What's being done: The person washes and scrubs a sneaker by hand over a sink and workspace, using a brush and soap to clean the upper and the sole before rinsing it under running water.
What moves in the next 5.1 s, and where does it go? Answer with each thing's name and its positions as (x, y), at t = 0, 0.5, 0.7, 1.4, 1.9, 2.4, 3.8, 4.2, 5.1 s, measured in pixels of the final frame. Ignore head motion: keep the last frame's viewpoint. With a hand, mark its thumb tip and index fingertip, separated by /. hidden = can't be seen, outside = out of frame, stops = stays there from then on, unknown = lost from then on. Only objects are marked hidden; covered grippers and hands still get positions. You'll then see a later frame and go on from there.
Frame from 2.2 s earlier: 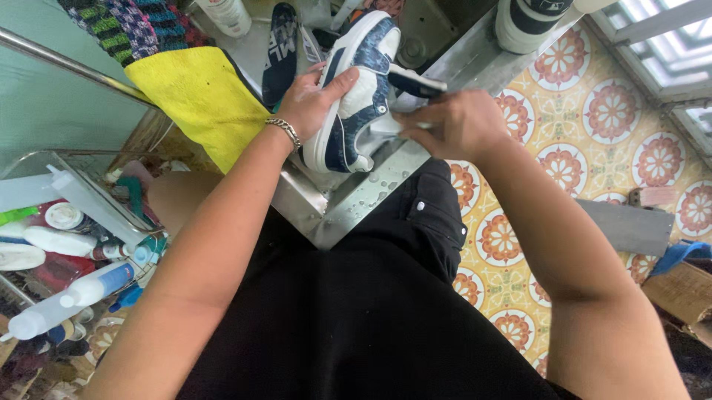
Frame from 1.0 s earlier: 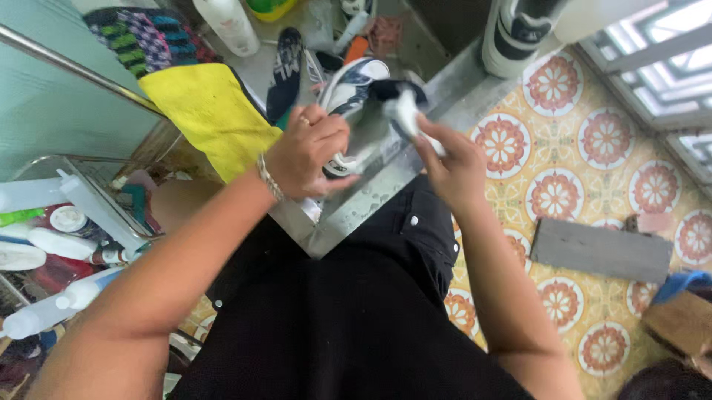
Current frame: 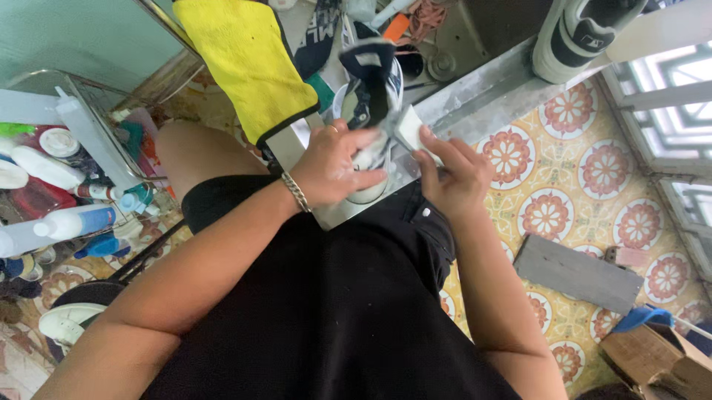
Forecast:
white scrub brush: (413, 133) (409, 140) (383, 158) (414, 118) (400, 159) (375, 176) (379, 162) (409, 137) (433, 115)
left hand: (383, 181)/(377, 154) (381, 184)/(384, 148) (381, 182)/(382, 134) (381, 183)/(378, 140) (387, 186)/(381, 136) (385, 189)/(387, 135) (383, 190)/(386, 154) (381, 192)/(383, 156) (387, 195)/(381, 149)
right hand: (415, 157)/(417, 136) (414, 158)/(415, 141) (400, 170)/(402, 151) (415, 148)/(420, 131) (405, 176)/(408, 161) (396, 188)/(398, 173) (409, 166)/(408, 146) (414, 157)/(418, 134) (435, 139)/(442, 117)

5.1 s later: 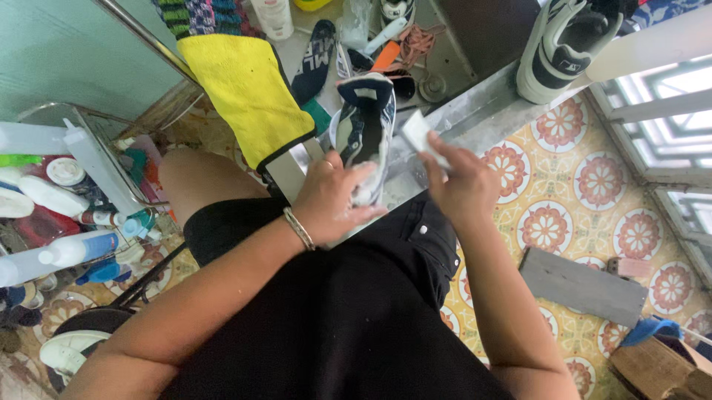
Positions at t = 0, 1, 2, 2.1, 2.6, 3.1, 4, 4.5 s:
white and navy sneaker: (363, 142) (275, 153) (325, 142) (330, 140) stops
white scrub brush: (421, 136) hidden (387, 132) (388, 131) (398, 129) (396, 133) (376, 147) (381, 146)
left hand: (380, 213)/(372, 169) (297, 184)/(293, 163) (362, 159)/(355, 152) (362, 156)/(355, 153) (362, 160)/(360, 150) (362, 161)/(357, 154) (360, 165)/(354, 154) (361, 164)/(362, 145)
right hand: (424, 158)/(430, 138) (371, 123)/(372, 116) (395, 155)/(399, 136) (390, 157)/(396, 139) (395, 159)/(400, 140) (395, 160)/(397, 141) (390, 169)/(393, 152) (394, 170)/(396, 149)

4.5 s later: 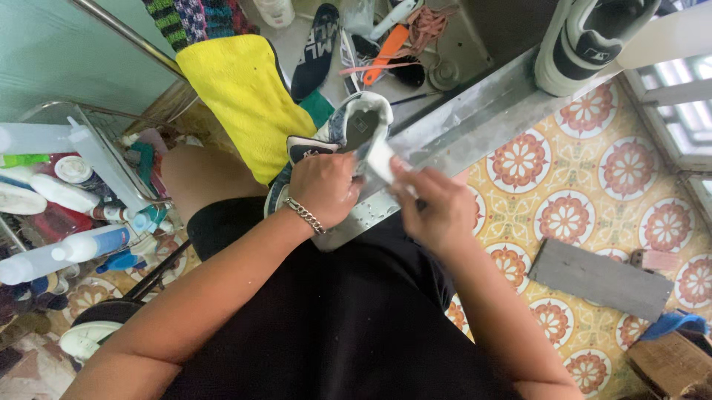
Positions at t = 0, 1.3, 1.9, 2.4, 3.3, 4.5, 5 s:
white and navy sneaker: (330, 152) (327, 152) (328, 153) (330, 155) (300, 207) (295, 144) (260, 154)
white scrub brush: (383, 160) (371, 164) (369, 178) (376, 172) (333, 143) (386, 162) (332, 163)
left hand: (363, 176)/(363, 155) (363, 180)/(356, 173) (358, 183)/(361, 168) (360, 191)/(359, 176) (301, 241)/(277, 221) (319, 185)/(295, 148) (281, 155)/(259, 163)
right hand: (397, 186)/(399, 164) (388, 190)/(386, 167) (397, 188)/(391, 172) (400, 187)/(398, 165) (343, 191)/(346, 156) (350, 188)/(361, 167) (302, 215)/(324, 164)

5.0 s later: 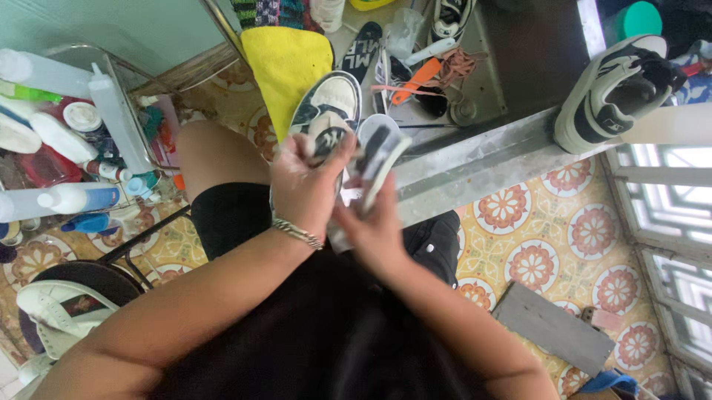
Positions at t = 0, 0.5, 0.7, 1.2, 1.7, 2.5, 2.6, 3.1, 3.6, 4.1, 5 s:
white and navy sneaker: (320, 139) (319, 170) (313, 172) (362, 162) (396, 165) (399, 162) (398, 163) (397, 161) (405, 156) (399, 158) (398, 155)
white scrub brush: (380, 162) (411, 157) (423, 156) (455, 150) (453, 164) (426, 184) (450, 170) (445, 173) (425, 174) (400, 188) (389, 207)
left hand: (345, 144)/(318, 147) (327, 202)/(303, 180) (323, 195)/(325, 183) (374, 167)/(378, 156) (411, 166)/(419, 159) (388, 152)/(412, 151) (388, 153)/(413, 151) (386, 151)/(409, 150) (388, 142)/(422, 156) (380, 139)/(415, 146) (378, 138)/(419, 146)
right hand: (341, 204)/(372, 162) (390, 145)/(392, 142) (379, 148)/(379, 145) (452, 189)/(459, 146) (454, 187)/(458, 173) (439, 202)/(442, 191) (449, 196)/(450, 186) (452, 195)/(450, 176) (447, 190)/(443, 177) (429, 208)/(425, 200) (424, 214)/(414, 204)

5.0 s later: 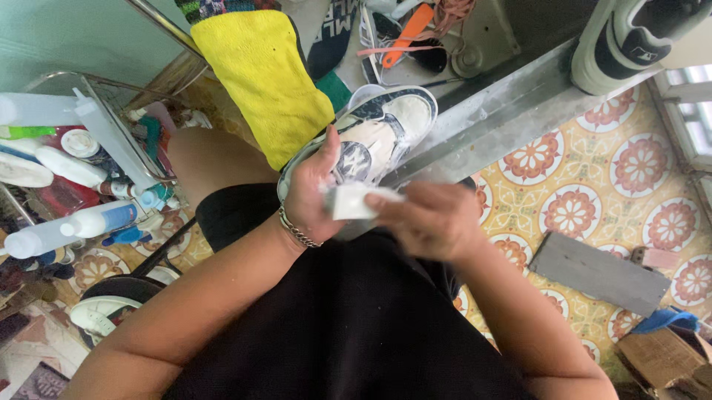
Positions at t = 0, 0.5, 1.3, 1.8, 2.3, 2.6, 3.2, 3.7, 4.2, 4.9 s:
white and navy sneaker: (358, 142) (356, 145) (356, 162) (360, 164) (363, 170) (365, 169) (363, 171) (367, 171) (361, 169) (359, 163)
white scrub brush: (358, 202) (355, 199) (415, 135) (402, 145) (373, 193) (376, 186) (383, 180) (366, 203) (383, 181) (436, 157)
left hand: (330, 128)/(382, 128) (329, 129)/(382, 132) (357, 168)/(381, 158) (391, 197)/(398, 160) (391, 210)/(400, 162) (385, 210)/(395, 158) (384, 210)/(399, 159) (386, 212)/(401, 166) (381, 215)/(396, 161) (363, 189)/(377, 148)
right hand: (400, 202)/(385, 195) (377, 215)/(372, 199) (421, 166)/(420, 160) (413, 167)/(412, 160) (419, 191)/(403, 192) (410, 191)/(398, 179) (405, 191)/(400, 171) (411, 198)/(397, 194) (414, 207)/(410, 187) (444, 187)/(452, 171)

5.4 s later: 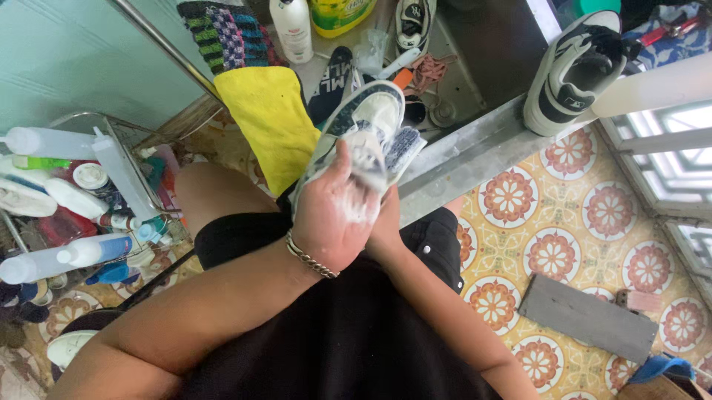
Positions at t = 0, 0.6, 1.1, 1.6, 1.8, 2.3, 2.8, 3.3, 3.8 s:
white and navy sneaker: (350, 150) (361, 118) (334, 95) (346, 94) (371, 93) (390, 110) (391, 115) (391, 117) (396, 123)
white scrub brush: (402, 156) (417, 81) (413, 107) (409, 128) (429, 150) (413, 166) (398, 180) (394, 176) (393, 184)
left hand: (339, 141)/(378, 133) (322, 122)/(356, 123) (304, 102)/(332, 100) (335, 115)/(343, 108) (362, 132)/(356, 108) (384, 154)/(378, 109) (384, 152)/(373, 98) (382, 148)/(375, 101) (388, 149)/(376, 92)
right hand: (344, 194)/(366, 164) (403, 145)/(403, 117) (394, 137)/(390, 126) (430, 144)/(411, 119) (446, 171)/(442, 153) (394, 181)/(404, 177) (411, 186)/(408, 178) (390, 180)/(413, 183) (401, 189)/(403, 185)

